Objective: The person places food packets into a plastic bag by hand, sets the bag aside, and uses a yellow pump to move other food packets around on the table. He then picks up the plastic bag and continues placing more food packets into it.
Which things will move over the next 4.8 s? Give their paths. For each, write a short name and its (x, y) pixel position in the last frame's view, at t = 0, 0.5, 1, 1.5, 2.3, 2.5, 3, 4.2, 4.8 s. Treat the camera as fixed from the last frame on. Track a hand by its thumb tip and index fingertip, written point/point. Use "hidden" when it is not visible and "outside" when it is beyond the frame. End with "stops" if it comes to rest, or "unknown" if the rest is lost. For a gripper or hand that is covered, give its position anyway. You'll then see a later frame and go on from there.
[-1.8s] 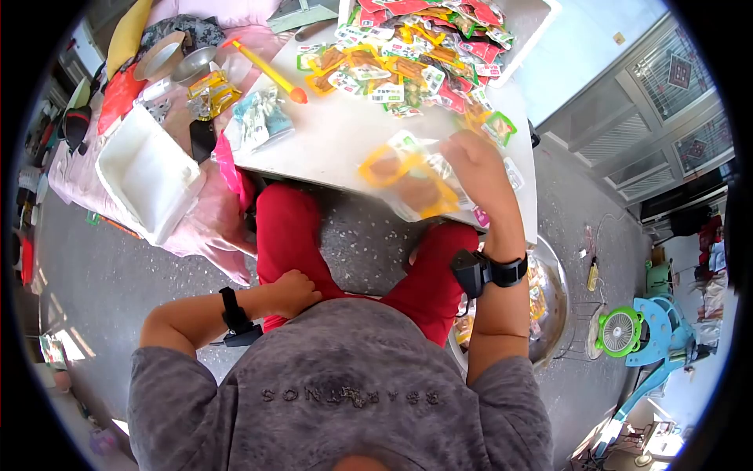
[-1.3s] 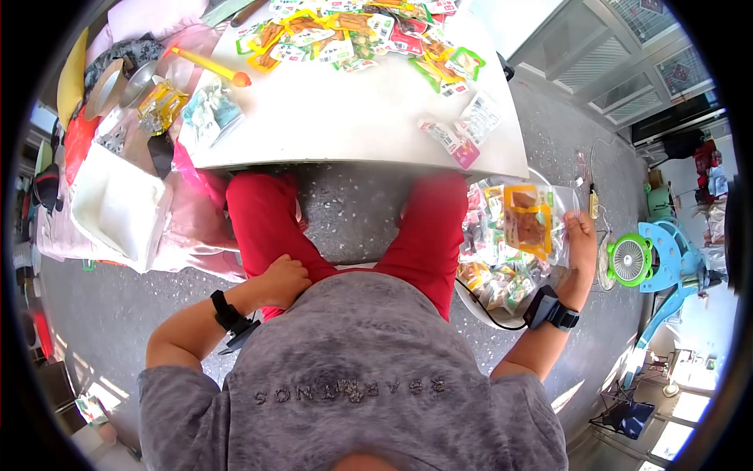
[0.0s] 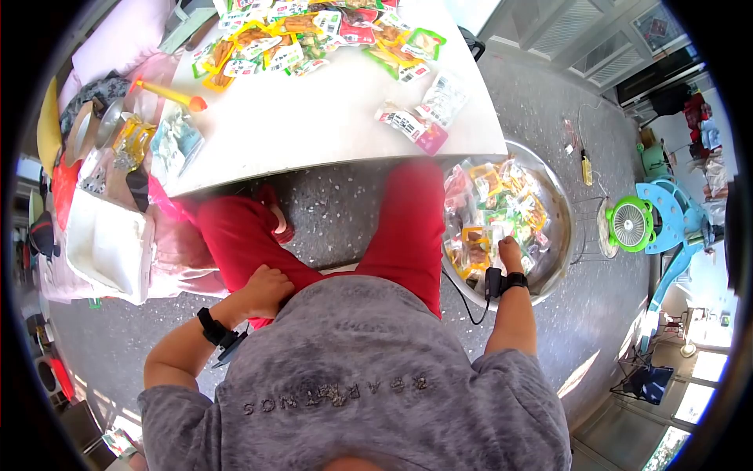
clear bag filled with food packets: (482, 250) (465, 256) (465, 256) hidden hidden hidden hidden hidden hidden
yellow pump with orange ends: (168, 94) (168, 94) (168, 94) (168, 94) (168, 94) (168, 94) (168, 94) (164, 93) (246, 97)
left hand: (284, 304)/(286, 295) (288, 301)/(295, 290) (284, 302)/(286, 293) (277, 309)/(276, 300) (129, 259)/(129, 262) (123, 259)/(125, 262) (129, 248)/(124, 249) (191, 97)/(177, 102) (303, 229)/(275, 179)
right hand: (501, 240)/(502, 243) (505, 183)/(505, 184) (459, 191)/(458, 188) (413, 191)/(412, 186) (411, 190)/(410, 184) (410, 190)/(409, 184) (410, 189)/(409, 184) (412, 190)/(412, 184) (283, 172)/(292, 141)

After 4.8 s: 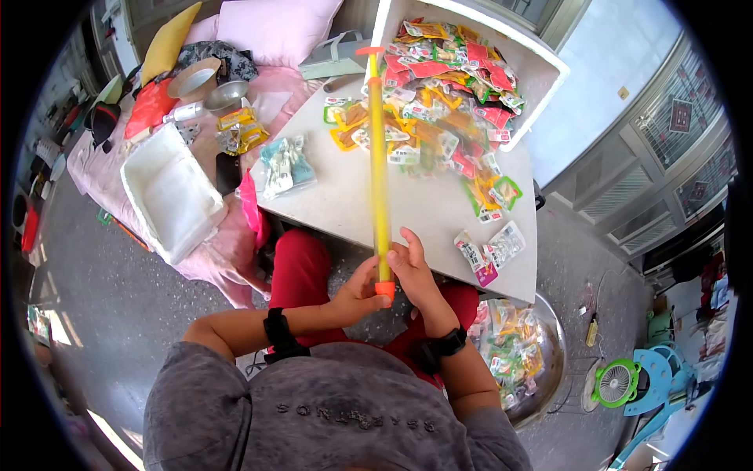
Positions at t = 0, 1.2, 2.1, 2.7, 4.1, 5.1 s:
yellow pump with orange ends: (379, 177) (410, 229) (423, 243) (429, 191) (414, 205) (470, 240)
orange food packet with white label: hidden (384, 145) (366, 181) (364, 205) stops
left hand: (386, 301)/(380, 254) (311, 258)/(312, 250) (314, 258)/(315, 248) stops
right hand: (392, 253)/(403, 233) (442, 328)/(453, 299) (448, 345)/(461, 316) (444, 274)/(457, 249) (443, 290)/(451, 261) (458, 324)/(475, 301)

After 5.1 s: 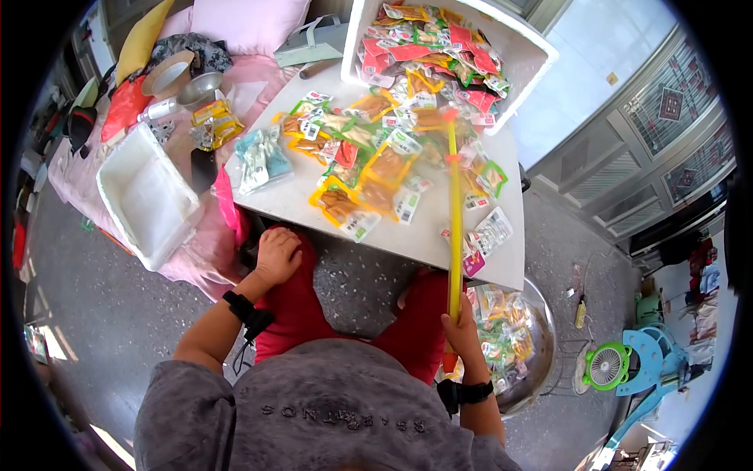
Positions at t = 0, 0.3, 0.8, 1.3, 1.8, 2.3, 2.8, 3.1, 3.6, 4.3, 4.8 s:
yellow pump with orange ends: (455, 230) (443, 257) (457, 244) (490, 255) (497, 252) (469, 287) (502, 278) (479, 294) (498, 276) (493, 290) (388, 207)
orange food packet with white label: (342, 207) (342, 207) (342, 207) (333, 194) (327, 196) stops
large orange food packet: (386, 172) (395, 180) (407, 212) stops
small orange food packet: hidden hidden (478, 165) (478, 165) (478, 165) (468, 191) (470, 197) (470, 197) (470, 197) (478, 222) (469, 218)
left hand: (298, 253)/(298, 244) (300, 254)/(300, 245) (304, 258)/(305, 242) (354, 243)/(360, 224) (360, 233)/(362, 210) (360, 233)/(362, 212) (360, 232)/(361, 211) (360, 233)/(361, 212) (360, 232)/(361, 212) (360, 235)/(361, 212) (387, 343)/(392, 333)
right hand: (446, 317)/(462, 292) (436, 356)/(452, 333) (445, 331)/(462, 310) (460, 341)/(480, 322) (483, 313)/(496, 294) (443, 387)/(463, 367) (478, 346)/(495, 330) (447, 382)/(466, 363) (474, 343)/(492, 325) (456, 373)/(478, 354) (398, 283)/(402, 263)

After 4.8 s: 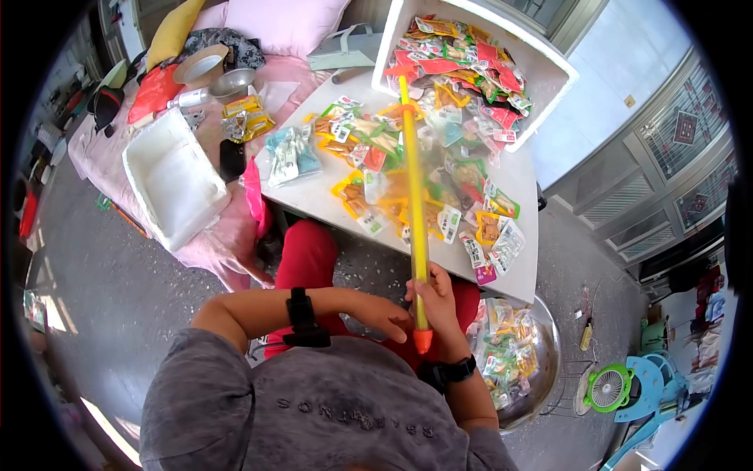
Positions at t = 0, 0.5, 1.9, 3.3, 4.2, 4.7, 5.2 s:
yellow pump with orange ends: (416, 206) (333, 139) (301, 96) stops
empty clear plastic bag: hidden hidden (178, 183) (340, 263) (348, 259) (352, 267) (367, 277)
left hand: (402, 338)/(407, 330) (371, 232)/(373, 235) (211, 174)/(206, 169) (360, 246)/(349, 249) (316, 218)/(307, 205) (315, 233)/(317, 235) (377, 259)/(373, 264)
right hand: (418, 282)/(422, 263) (390, 260)/(391, 247) (406, 278)/(407, 267) (359, 268)/(357, 256) (382, 264)/(381, 263) (393, 261)/(395, 258) (385, 261)/(379, 259)

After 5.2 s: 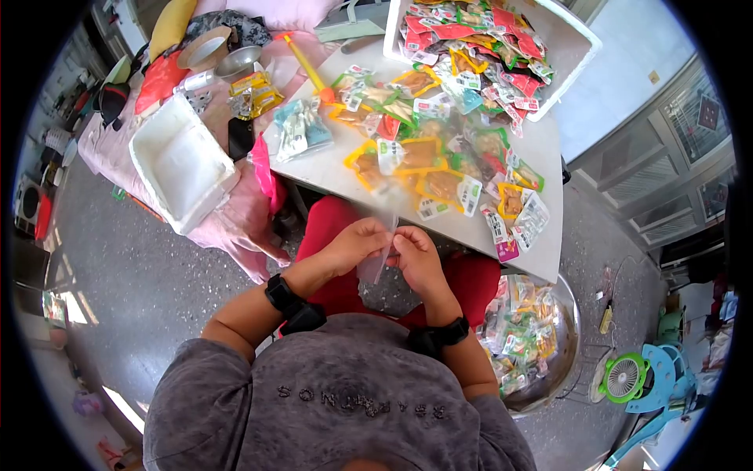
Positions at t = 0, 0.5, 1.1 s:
empty clear plastic bag: (379, 253) (383, 261) (389, 236)
left hand: (390, 234)/(385, 239) (394, 247)/(392, 249) (376, 228)/(373, 227)

